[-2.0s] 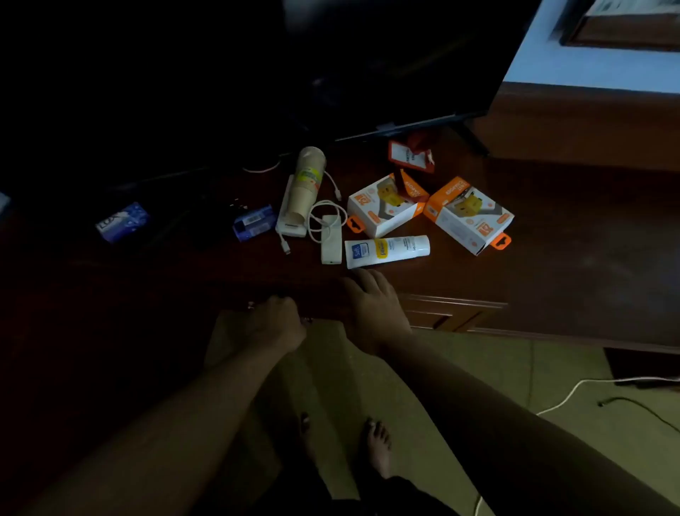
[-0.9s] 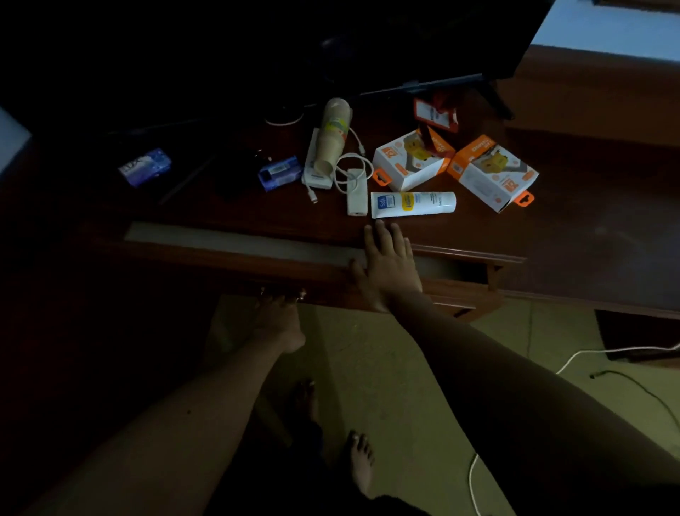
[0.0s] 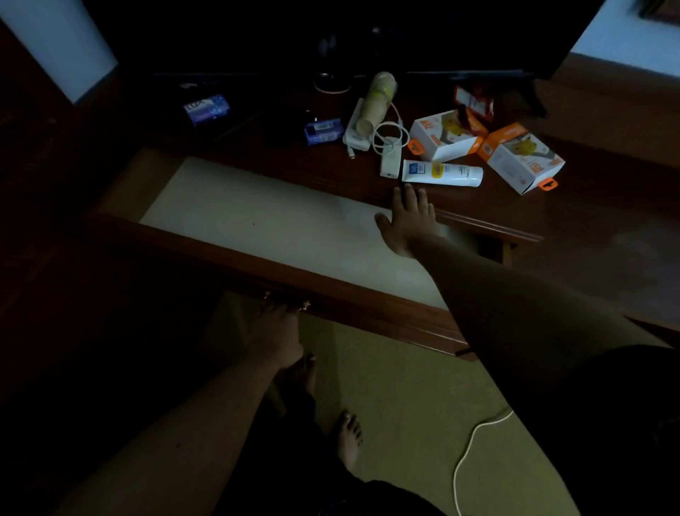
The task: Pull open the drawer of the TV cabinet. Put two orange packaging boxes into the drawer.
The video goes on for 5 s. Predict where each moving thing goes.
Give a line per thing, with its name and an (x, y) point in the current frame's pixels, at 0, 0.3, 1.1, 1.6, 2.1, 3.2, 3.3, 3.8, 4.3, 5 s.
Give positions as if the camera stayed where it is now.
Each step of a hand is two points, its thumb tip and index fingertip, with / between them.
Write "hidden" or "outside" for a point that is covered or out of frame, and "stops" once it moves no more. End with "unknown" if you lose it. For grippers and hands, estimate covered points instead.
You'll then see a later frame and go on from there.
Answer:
orange and white charger box: (446, 135) (446, 135) (446, 135) (446, 135) (446, 135) (453, 125) (451, 126) (441, 164) (423, 236) (400, 271)
orange and white charger box: (522, 157) (522, 157) (522, 157) (522, 157) (522, 157) (516, 143) (515, 146) (500, 189) (492, 254) (450, 293)
left hand: (299, 342)/(297, 310) (296, 350)/(295, 314) (299, 354)/(293, 335) (418, 236)/(409, 221) (460, 159)/(460, 140) (485, 119)/(450, 97) (483, 121)/(447, 102) (480, 163)/(436, 118) (453, 245)/(417, 201) (426, 282)/(392, 238)
right hand: (379, 213)/(400, 187) (378, 214)/(399, 187) (391, 223)/(402, 200) (447, 236)/(450, 218) (505, 173)/(510, 164) (502, 128)/(530, 122) (499, 122)/(529, 125) (482, 152)/(526, 164) (479, 219)/(518, 229) (433, 282)/(473, 274)

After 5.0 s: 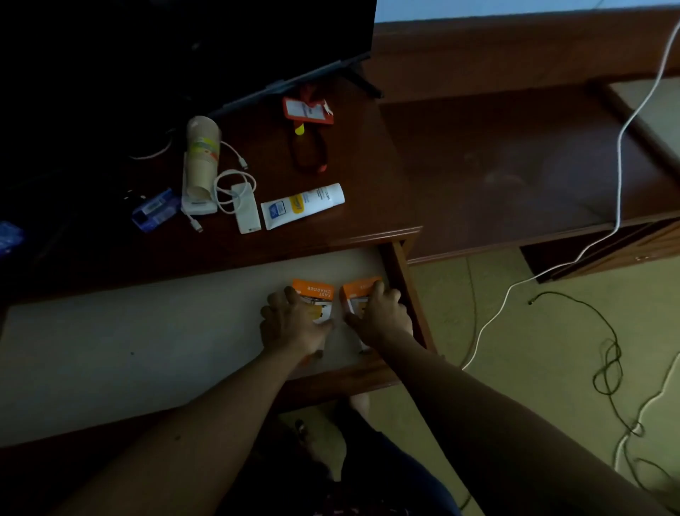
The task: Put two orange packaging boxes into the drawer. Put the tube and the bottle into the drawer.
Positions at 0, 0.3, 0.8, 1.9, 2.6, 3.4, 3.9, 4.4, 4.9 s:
orange and white charger box: (310, 317) (311, 318) (332, 321) (339, 321) stops
white tube with blue and yellow label: (303, 204) (303, 204) (303, 204) (303, 204) (303, 204) (302, 200) (313, 203) (289, 268) (285, 321)
beige bottle-like sleeve of paper cups: (202, 159) (202, 159) (202, 159) (202, 159) (202, 159) (204, 154) (213, 150) (236, 254) (247, 314)
left hand: (338, 320)/(287, 287) (322, 321)/(291, 290) (328, 330)/(315, 295) (318, 304)/(313, 289) (254, 219)/(243, 201) (223, 162)/(190, 136) (228, 167)/(190, 136) (251, 276)/(219, 247) (259, 332)/(233, 308)
right hand: (345, 315)/(379, 285) (353, 315)/(373, 286) (364, 327)/(373, 298) (350, 291)/(346, 273) (295, 225)/(297, 203) (306, 214)/(299, 186) (296, 212)/(324, 186) (268, 271)/(295, 258) (267, 327)/(287, 311)

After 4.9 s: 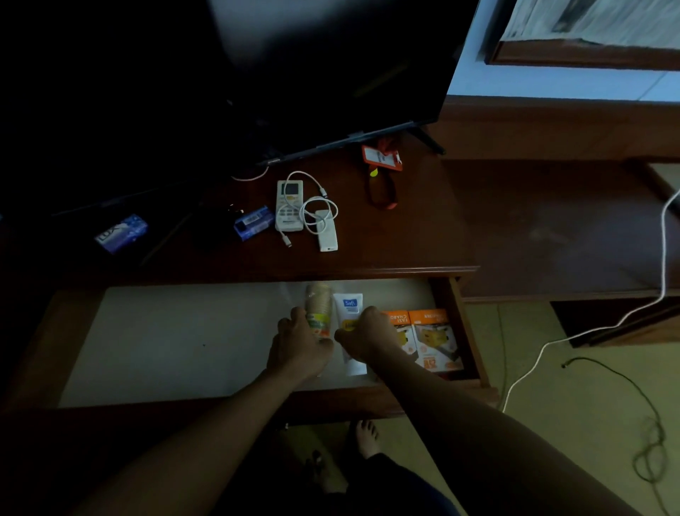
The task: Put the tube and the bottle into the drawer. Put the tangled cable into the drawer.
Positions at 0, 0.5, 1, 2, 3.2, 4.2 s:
white tube with blue and yellow label: (352, 332) (352, 342) (357, 350) (361, 355) stops
beige bottle-like sleeve of paper cups: (318, 321) (323, 340) (329, 342) (339, 349) stops
left hand: (330, 338)/(308, 314) (339, 349)/(313, 328) (337, 354)/(321, 333) (302, 258)/(304, 251) (308, 193)/(306, 195) (287, 185)/(291, 184)
right hand: (337, 334)/(356, 323) (343, 346)/(352, 337) (346, 347)/(353, 337) (328, 250)/(333, 244) (336, 200)/(341, 188) (330, 189)/(326, 185)

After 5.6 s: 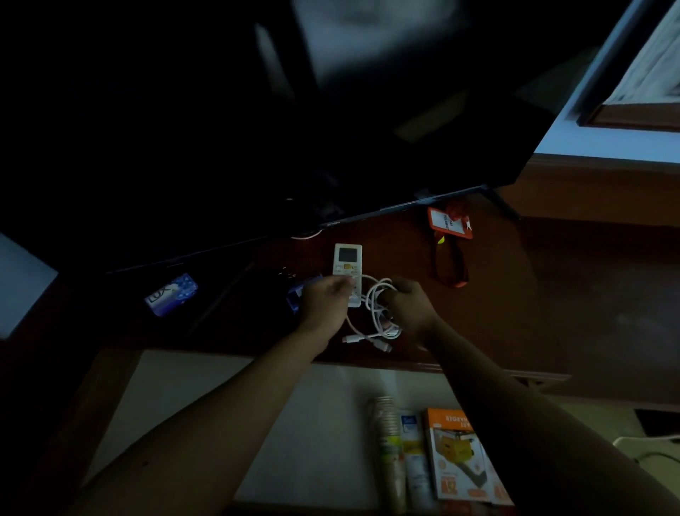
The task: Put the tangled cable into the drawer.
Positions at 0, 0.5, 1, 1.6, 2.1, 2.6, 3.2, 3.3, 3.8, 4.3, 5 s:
tangled white cable: (377, 309) (354, 320) (318, 324) (313, 321) (317, 328) (321, 333) (330, 359) (341, 379) (386, 416) (383, 417) (344, 460)
coiled black cable: (275, 289) (275, 289) (275, 289) (275, 289) (268, 292) (270, 298) (273, 396) (284, 417) (330, 446) (336, 464) (336, 474)
left hand: (350, 280)/(354, 277) (351, 297)/(355, 288) (318, 287)/(327, 278) (246, 270)/(257, 252) (259, 308)/(268, 263) (261, 307)/(257, 292) (276, 368)/(274, 358) (290, 391)/(288, 382) (323, 431)/(325, 414) (345, 456)/(347, 428) (305, 422)/(312, 434)
right hand: (381, 297)/(372, 299) (356, 309)/(348, 308) (335, 300)/(320, 301) (337, 301)/(321, 306) (339, 311)/(324, 311) (339, 319)/(327, 321) (344, 337)/(329, 346) (357, 355)/(342, 364) (401, 394)/(387, 400) (393, 392)/(383, 400) (346, 432)/(347, 449)

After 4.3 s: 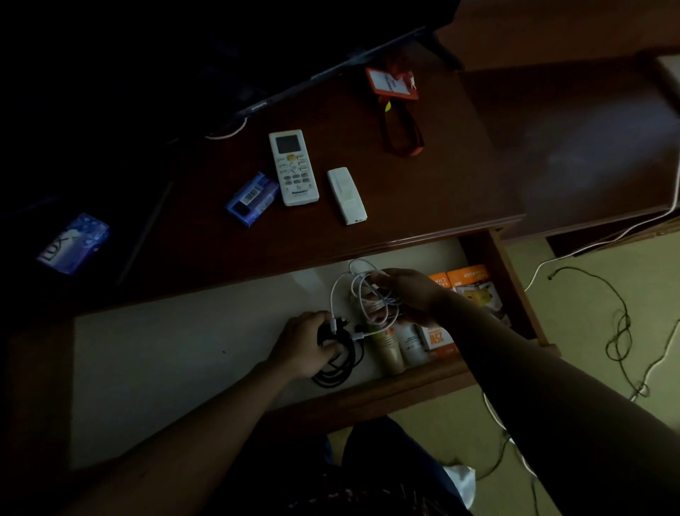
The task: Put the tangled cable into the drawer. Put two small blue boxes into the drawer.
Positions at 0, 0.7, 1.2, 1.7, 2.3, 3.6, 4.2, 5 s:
tangled white cable: (370, 300) (343, 347) (334, 353) (337, 356) (345, 354) stops
small blue Lux soap box: (74, 243) (74, 243) (74, 243) (74, 243) (74, 243) (73, 250) (203, 308) (318, 290)
small blue soap box with barcode: (252, 199) (252, 199) (252, 199) (252, 199) (252, 199) (253, 222) (258, 266) (375, 268)
left hand: (341, 345)/(335, 323) (293, 330)/(303, 338) (301, 341)/(304, 361) (303, 334)/(307, 351) (295, 334)/(302, 348) (87, 259)/(81, 230) (222, 318)/(193, 275) (334, 289)/(318, 272)
right hand: (373, 275)/(364, 286) (336, 325)/(341, 339) (352, 350)/(350, 333) (353, 331)/(350, 319) (344, 336)/(346, 323) (243, 261)/(244, 207) (230, 285)/(251, 250) (363, 272)/(366, 264)

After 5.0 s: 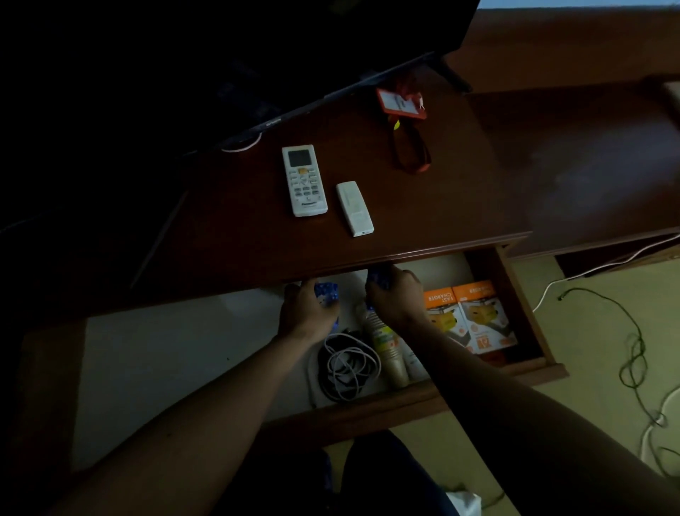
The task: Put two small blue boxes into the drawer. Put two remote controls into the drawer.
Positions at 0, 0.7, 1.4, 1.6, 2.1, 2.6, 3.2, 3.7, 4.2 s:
small blue Lux soap box: (323, 300) (339, 286) (413, 273) (420, 274) (428, 275) stops
small blue soap box with barcode: (380, 280) (404, 275) (429, 273) (436, 272) (454, 270) stops
left hand: (339, 300)/(324, 282) (356, 282)/(344, 278) (426, 272)/(414, 266) (434, 274)/(423, 268) (435, 275)/(423, 269) (425, 291)/(413, 281) (319, 283)/(321, 268) (226, 240)/(222, 220) (170, 242)/(165, 208)
right hand: (368, 283)/(372, 276) (390, 274)/(403, 257) (434, 276)/(442, 256) (446, 273)/(446, 261) (455, 275)/(452, 281) (457, 287)/(455, 272) (357, 277)/(355, 268) (312, 237)/(313, 220) (294, 227)/(297, 190)

